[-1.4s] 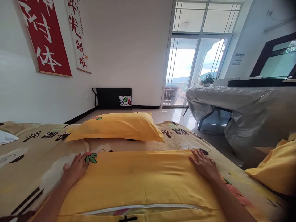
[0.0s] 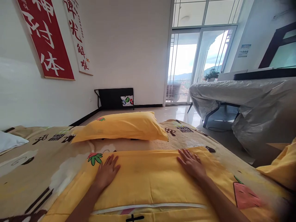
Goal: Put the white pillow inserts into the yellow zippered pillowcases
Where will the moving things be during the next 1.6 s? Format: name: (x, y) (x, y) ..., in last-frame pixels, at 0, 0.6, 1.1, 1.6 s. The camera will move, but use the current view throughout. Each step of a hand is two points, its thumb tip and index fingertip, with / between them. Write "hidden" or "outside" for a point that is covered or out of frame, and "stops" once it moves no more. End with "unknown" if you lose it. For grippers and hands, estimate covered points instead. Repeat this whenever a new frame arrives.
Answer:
yellow zippered pillowcase: (146, 191) (149, 198) stops
left hand: (118, 165)/(117, 157) (144, 189)/(144, 176) (141, 189)/(143, 176) (157, 213)/(154, 180)
right hand: (179, 159)/(179, 151) (148, 189)/(145, 173) (155, 183)/(149, 176) outside

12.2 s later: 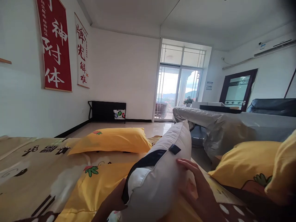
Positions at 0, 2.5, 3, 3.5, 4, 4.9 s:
white pillow insert: (160, 173) (156, 159) (154, 155) (155, 157) (167, 178) (164, 177)
left hand: (126, 206)/(134, 184) (119, 178)/(120, 173) (119, 175)/(120, 169) (123, 173)/(125, 159) (117, 179)/(118, 163) (126, 178)/(124, 178)
right hand: (176, 177)/(175, 160) (136, 185)/(129, 173) (131, 169)/(131, 172) (132, 155)/(132, 158) (129, 178)/(128, 175) (138, 196)/(125, 166)

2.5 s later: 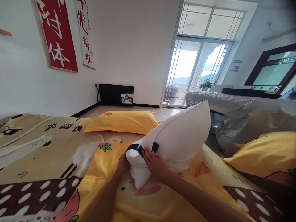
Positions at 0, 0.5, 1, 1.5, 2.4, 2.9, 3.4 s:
white pillow insert: (171, 142) (169, 138) (173, 140) (185, 162) (182, 160) (187, 158) (185, 159)
left hand: (132, 155)/(133, 151) (132, 154)/(132, 148) (137, 152)/(138, 140) (132, 157)/(132, 143) (140, 157)/(138, 157) (146, 167)/(145, 166) (147, 172)/(142, 158)
right hand: (149, 164)/(142, 153) (144, 149)/(145, 152) (149, 136)/(149, 139) (143, 157)/(141, 155) (154, 174)/(139, 147) (159, 168)/(141, 141) (157, 166)/(149, 151)

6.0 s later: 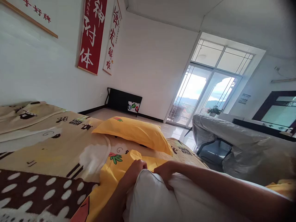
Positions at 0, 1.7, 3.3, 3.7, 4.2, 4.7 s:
yellow zippered pillowcase: hidden outside outside outside (136, 221) outside
white pillow insert: (185, 200) outside (217, 211) (215, 211) (225, 216) (219, 219)
right hand: (169, 192)/(162, 184) (168, 182)/(161, 168) (131, 165)/(128, 153) outside/(131, 196) (153, 186)/(144, 181) (143, 203)/(142, 201)

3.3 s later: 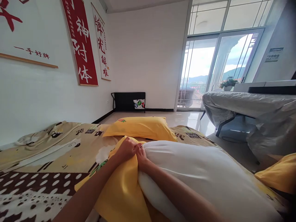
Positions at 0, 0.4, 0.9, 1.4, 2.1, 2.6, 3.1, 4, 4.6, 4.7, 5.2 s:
yellow zippered pillowcase: (123, 188) (113, 196) (118, 186) (119, 197) (132, 156) (137, 151) (141, 150) (146, 166) (145, 168) stops
white pillow insert: (203, 182) (195, 181) (205, 184) (202, 187) (204, 173) (206, 188) (218, 150) (218, 177) (223, 176) stops
left hand: (140, 142)/(135, 151) (133, 168)/(121, 176) (154, 212)/(145, 203) (152, 181)/(148, 182) (138, 171)/(143, 173) (161, 180)/(164, 179) (193, 189)/(193, 190) unknown
right hand: (131, 157)/(129, 148) (138, 197)/(129, 178) (147, 169)/(139, 166) (141, 183)/(140, 181) (154, 146)/(148, 139) (156, 135)/(153, 132) (156, 135)/(155, 137) (156, 161)/(157, 161) (169, 166)/(166, 171) (168, 169)/(167, 175) (163, 169)/(165, 176)

